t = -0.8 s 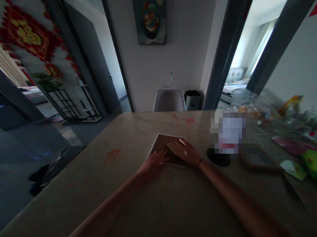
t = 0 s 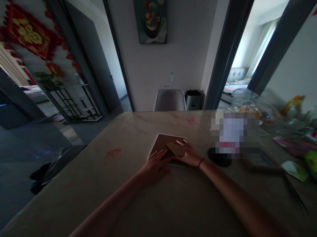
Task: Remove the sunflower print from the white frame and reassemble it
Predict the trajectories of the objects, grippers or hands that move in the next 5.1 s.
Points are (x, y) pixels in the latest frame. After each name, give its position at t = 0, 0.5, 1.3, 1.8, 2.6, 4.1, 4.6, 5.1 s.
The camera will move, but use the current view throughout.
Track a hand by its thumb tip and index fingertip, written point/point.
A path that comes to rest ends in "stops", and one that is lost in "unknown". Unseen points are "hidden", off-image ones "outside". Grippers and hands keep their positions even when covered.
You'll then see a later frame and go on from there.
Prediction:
white picture frame: (168, 149) (168, 150) (169, 149) (168, 148) (167, 145) (178, 137) (177, 133) (165, 144)
brown backing board with stand: (168, 149) (168, 150) (169, 149) (168, 148) (167, 145) (178, 137) (175, 133) hidden
left hand: (169, 170)/(174, 157) (165, 166)/(169, 161) (164, 164)/(159, 150) (163, 162)/(155, 150) (162, 158)/(152, 145) (160, 163)/(164, 153) (155, 154)/(153, 140) (150, 159)/(158, 146)
right hand: (173, 159)/(174, 144) (173, 159)/(175, 140) (181, 148)/(184, 138) (179, 148)/(183, 141) (178, 147)/(181, 135) (174, 147)/(177, 153) (179, 145)/(179, 137) (168, 163)/(164, 150)

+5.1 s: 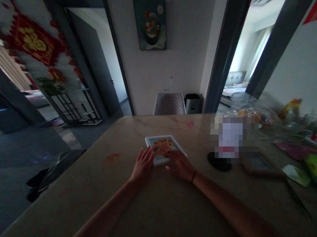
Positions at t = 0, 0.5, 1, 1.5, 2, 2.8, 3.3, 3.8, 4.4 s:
white picture frame: (165, 148) (166, 147) (166, 147) (164, 145) (164, 144) (164, 146) (164, 142) (163, 137) (163, 139)
sunflower print: (164, 147) (166, 146) (166, 146) (164, 144) (164, 144) (164, 145) (164, 142) (163, 136) (163, 139)
left hand: (150, 163)/(158, 150) (155, 163)/(155, 150) (158, 162)/(153, 149) (151, 157)/(151, 150) (131, 144)/(135, 160) (150, 156)/(151, 155) (147, 152)/(150, 158) (148, 152)/(148, 150) (147, 153)/(146, 150)
right hand: (168, 167)/(164, 154) (181, 156)/(180, 147) (180, 157)/(180, 147) (176, 158)/(177, 149) (190, 140)/(190, 157) (176, 153)/(177, 151) (178, 148)/(180, 143) (178, 150)/(178, 143) (178, 154)/(179, 150)

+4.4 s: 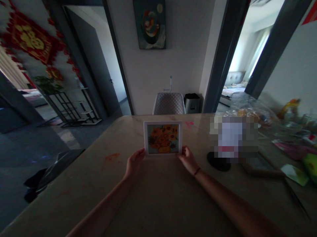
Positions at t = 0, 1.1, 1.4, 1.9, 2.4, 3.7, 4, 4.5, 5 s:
white picture frame: (163, 139) (157, 144) (161, 146) (181, 172) (169, 149) (164, 153) stops
brown backing board with stand: hidden hidden hidden hidden (170, 153) (164, 153) stops
sunflower print: (163, 139) (158, 144) (162, 145) (181, 171) hidden hidden hidden hidden hidden
left hand: (146, 153)/(146, 150) (146, 158)/(156, 149) (149, 160)/(157, 151) (163, 178)/(171, 172) unknown
right hand: (177, 154)/(179, 149) (173, 159)/(171, 154) (180, 147)/(173, 150) unknown

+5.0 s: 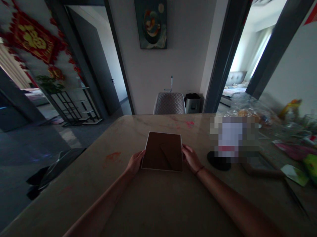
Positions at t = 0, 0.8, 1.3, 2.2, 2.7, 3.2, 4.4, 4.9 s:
white picture frame: (163, 151) (163, 150) (166, 155) (166, 159) (167, 160) (168, 159) (171, 156) (171, 155)
brown backing board with stand: (163, 151) (163, 150) (166, 155) (166, 159) (167, 160) (168, 159) (170, 156) (168, 155)
left hand: (147, 150)/(150, 153) (147, 151)/(152, 152) (150, 152)/(152, 156) (150, 153)/(153, 158) (151, 155)/(155, 160) (153, 155)/(156, 157) (153, 153)/(154, 156) (153, 153)/(154, 151)
right hand: (181, 147)/(178, 145) (182, 146)/(179, 142) (182, 145)/(178, 145) (166, 160)/(170, 148) (167, 158)/(169, 155) (169, 157)/(169, 152) (171, 153)/(171, 149) (170, 155)/(169, 149)

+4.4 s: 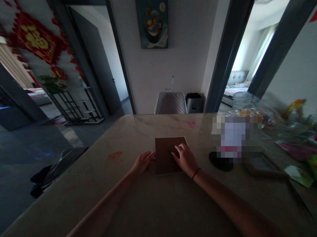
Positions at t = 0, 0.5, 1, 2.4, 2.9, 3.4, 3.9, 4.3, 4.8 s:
white picture frame: (173, 155) (172, 155) (173, 155) (180, 151) stops
brown backing board with stand: (171, 155) (169, 155) (170, 155) hidden hidden (153, 153) (145, 154) (139, 155) (133, 155)
left hand: (155, 152)/(156, 155) (155, 153)/(155, 150) (154, 154)/(153, 149) unknown
right hand: (173, 153)/(173, 148) (171, 154)/(171, 148) (184, 144)/(183, 144) (191, 141)/(187, 143) (191, 142)/(189, 146) (195, 141)/(192, 146) stops

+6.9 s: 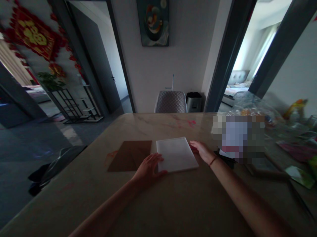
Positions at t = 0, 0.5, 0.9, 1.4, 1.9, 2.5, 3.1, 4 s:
white picture frame: (175, 155) (175, 151) (170, 153) (170, 153) (168, 153) (167, 154) (167, 156) (170, 162)
sunflower print: (175, 155) (175, 151) (170, 151) (166, 153) (165, 153) (165, 154) (166, 154) (172, 142)
left hand: (166, 173)/(164, 161) (164, 170)/(164, 159) (170, 170)/(169, 156) (171, 171)/(170, 160) (169, 164)/(169, 163) (167, 162)/(167, 165) (166, 162)/(166, 161) (152, 151)/(149, 147)

